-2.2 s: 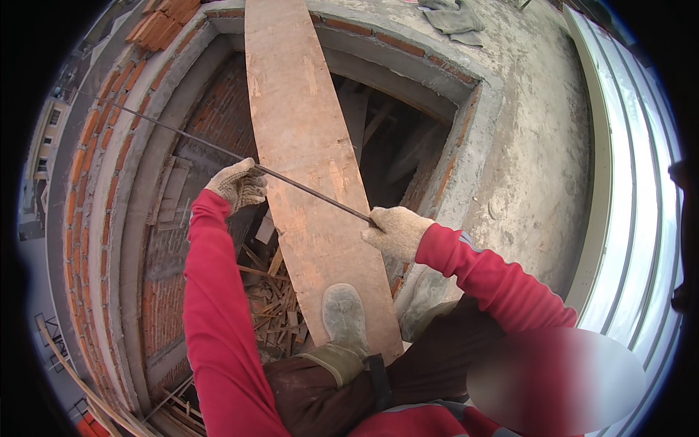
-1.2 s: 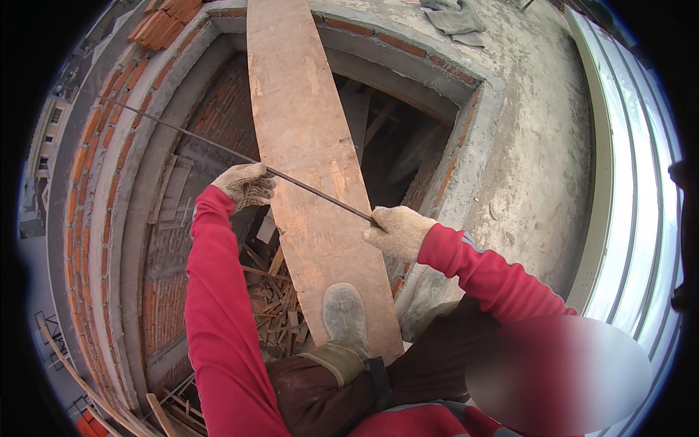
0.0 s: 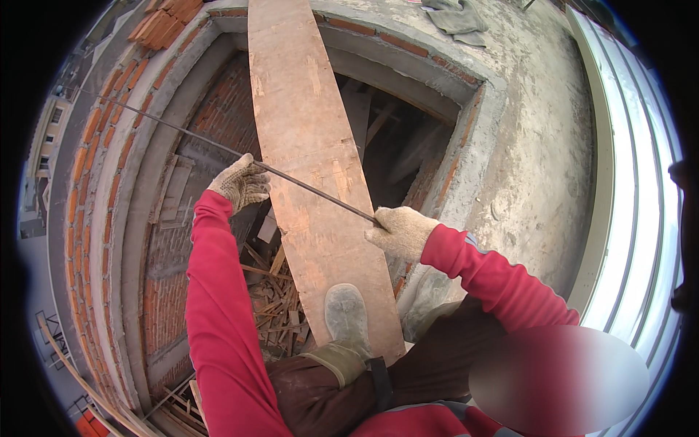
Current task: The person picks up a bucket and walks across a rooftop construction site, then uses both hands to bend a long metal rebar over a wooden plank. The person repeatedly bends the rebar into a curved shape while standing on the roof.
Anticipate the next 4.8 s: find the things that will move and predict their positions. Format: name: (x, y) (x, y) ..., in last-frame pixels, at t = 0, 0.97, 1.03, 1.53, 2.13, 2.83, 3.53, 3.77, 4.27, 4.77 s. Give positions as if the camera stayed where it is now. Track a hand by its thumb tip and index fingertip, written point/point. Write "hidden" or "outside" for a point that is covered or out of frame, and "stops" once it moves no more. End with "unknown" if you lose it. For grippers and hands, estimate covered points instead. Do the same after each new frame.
left hand: (246, 156)/(264, 167) (262, 160)/(276, 170) (267, 162)/(281, 172) (247, 153)/(267, 165) (261, 159)/(276, 168) (267, 161)/(283, 171) (257, 157)/(266, 177) (258, 159)/(266, 178) (254, 181)/(267, 174) (281, 183)/(297, 188)

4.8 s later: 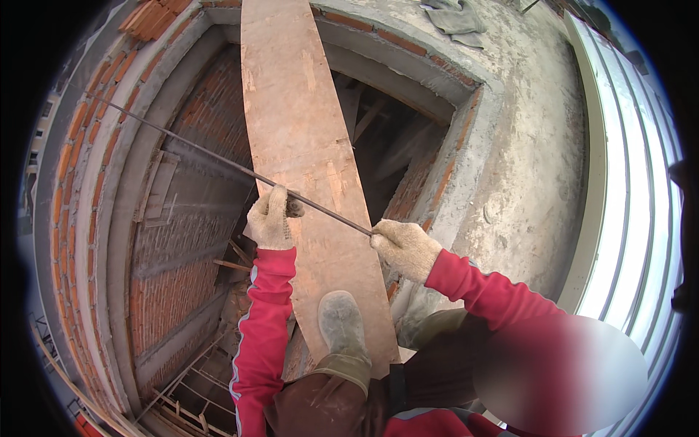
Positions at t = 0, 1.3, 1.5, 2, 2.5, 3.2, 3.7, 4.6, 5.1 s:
long metal rebar with hooked end: (291, 193) (296, 197) (302, 197) (311, 206) (312, 204) (326, 212) (340, 218) (373, 231) (368, 226)
left hand: (275, 188)/(292, 193) (291, 191)/(307, 195) (290, 191)/(307, 196) (318, 207)/(329, 206) (322, 209)/(330, 207) (355, 230)/(362, 228) (354, 223)/(366, 227) (345, 217)/(358, 221) (346, 214)/(358, 216)
right hand: (380, 240)/(376, 239) (383, 241)/(382, 247) (404, 249)/(405, 262) (417, 258)/(418, 267) (418, 256)/(419, 265) (417, 256)/(417, 266) (428, 244)/(429, 263) (449, 277)/(453, 260) (442, 268)/(445, 260)

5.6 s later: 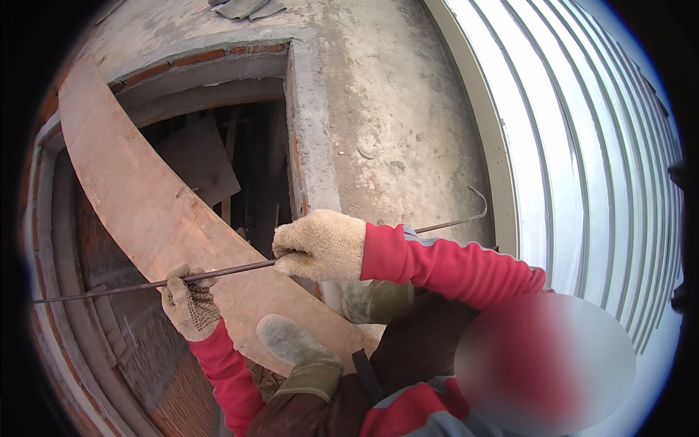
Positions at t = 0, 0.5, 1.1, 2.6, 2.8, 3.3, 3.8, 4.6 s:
long metal rebar with hooked end: (202, 276) (203, 280) (168, 276) (205, 280) (213, 288) (219, 297) stops
left hand: (172, 280)/(182, 267) (172, 283)/(183, 270) (206, 272)/(214, 256) (203, 278)/(214, 267) (221, 300)/(222, 281) (226, 270)/(236, 274) stops
right hand: (281, 265)/(289, 251) (318, 142)/(325, 171) (288, 261)/(277, 253) (284, 271)/(283, 266) (290, 279)/(290, 275) (290, 290)/(297, 287) (294, 293)/(294, 287) (293, 293)/(291, 286)

